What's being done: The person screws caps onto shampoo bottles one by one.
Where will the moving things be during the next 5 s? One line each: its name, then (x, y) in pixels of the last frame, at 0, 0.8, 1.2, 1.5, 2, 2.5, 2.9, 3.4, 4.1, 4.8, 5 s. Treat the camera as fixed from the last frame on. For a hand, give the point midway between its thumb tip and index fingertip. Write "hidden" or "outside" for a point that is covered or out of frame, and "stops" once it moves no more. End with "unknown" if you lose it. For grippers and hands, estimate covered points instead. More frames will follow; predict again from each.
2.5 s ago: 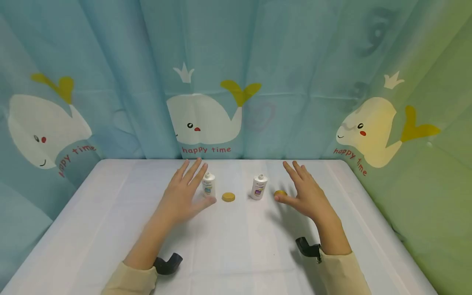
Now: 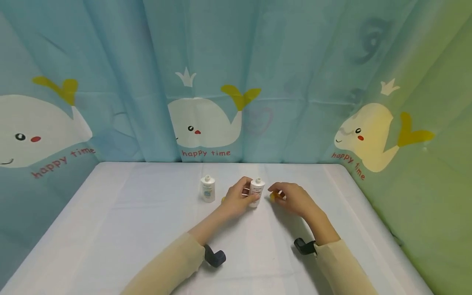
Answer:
white shampoo bottle with purple label: (255, 193) (241, 200) (244, 208) (242, 208) (242, 210) (243, 209) (243, 210) (242, 210) (241, 208) (246, 216) (245, 214)
gold bottle cap: (274, 196) (262, 190) (257, 195) (255, 196) (256, 198) (254, 196) (255, 198) (255, 199) (253, 197) (258, 204) (257, 203)
left hand: (257, 191) (245, 200) (248, 206) (247, 208) (248, 209) (247, 208) (246, 209) (248, 209) (246, 207) (251, 215) (250, 213)
right hand: (272, 196) (262, 192) (260, 199) (257, 203) (256, 205) (255, 200) (256, 202) (254, 201) (256, 200) (253, 203) (253, 204)

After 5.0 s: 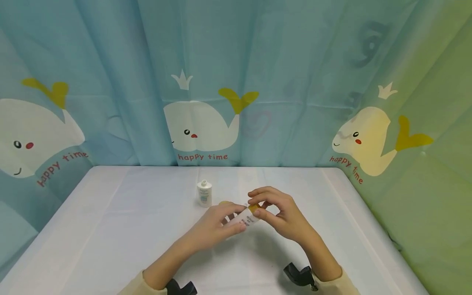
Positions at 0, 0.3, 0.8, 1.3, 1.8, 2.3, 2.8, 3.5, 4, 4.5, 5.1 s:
white shampoo bottle with purple label: (243, 220) (242, 219) (241, 223) (243, 224) (242, 219) (242, 219) (242, 213) (253, 190) (255, 186) stops
gold bottle cap: (254, 209) (254, 209) (256, 211) (256, 215) (256, 212) (255, 210) (251, 202) (255, 176) stops
left hand: (248, 219) (246, 217) (248, 220) (249, 224) (248, 220) (246, 219) (247, 214) (254, 184) (256, 180) (255, 180) (243, 176)
right hand: (251, 210) (255, 211) (257, 216) (255, 221) (252, 214) (249, 211) (252, 204) (257, 188) (259, 182) (260, 182) (260, 176)

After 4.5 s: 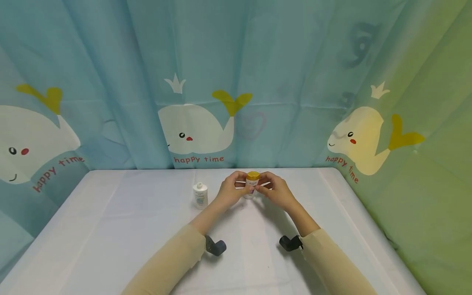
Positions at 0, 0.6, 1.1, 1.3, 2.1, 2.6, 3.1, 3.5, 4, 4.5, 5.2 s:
white shampoo bottle with green label: (201, 196) (201, 196) (201, 196) (201, 196) (201, 196) (199, 198) (199, 197) (212, 206) (222, 218) (218, 220) (217, 220)
gold bottle cap: (220, 207) (220, 207) (220, 207) (220, 207) (220, 207) (220, 208) (220, 210) (233, 202) (236, 198) (232, 205) (232, 207)
left hand: (251, 182) (238, 177) (201, 175) (193, 176) (195, 192) (198, 195) (201, 196) (216, 203) (225, 215) stops
right hand: (256, 183) (255, 177) (235, 189) (228, 195) (218, 206) (218, 211) (219, 209) (232, 201) (237, 199) (232, 203) (231, 209)

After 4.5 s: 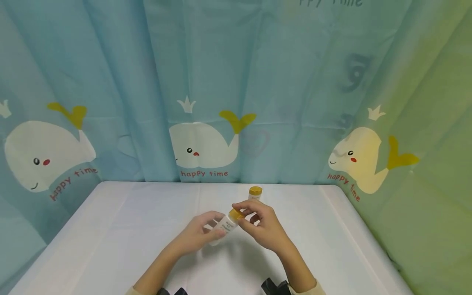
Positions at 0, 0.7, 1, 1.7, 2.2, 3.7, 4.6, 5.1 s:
gold bottle cap: (236, 216) (236, 217) (237, 219) (236, 215) (233, 213) (232, 214) (235, 227) (234, 220)
right hand: (236, 214) (235, 220) (235, 220) (233, 219) (235, 216) (234, 216) (233, 231) (231, 225)

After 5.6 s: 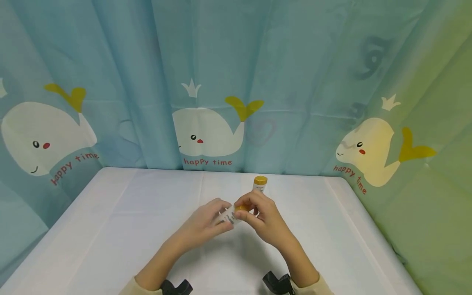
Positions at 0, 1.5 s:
white shampoo bottle with green label: (226, 217) (219, 202)
gold bottle cap: (240, 210) (219, 188)
left hand: (234, 219) (220, 194)
right hand: (235, 212) (224, 197)

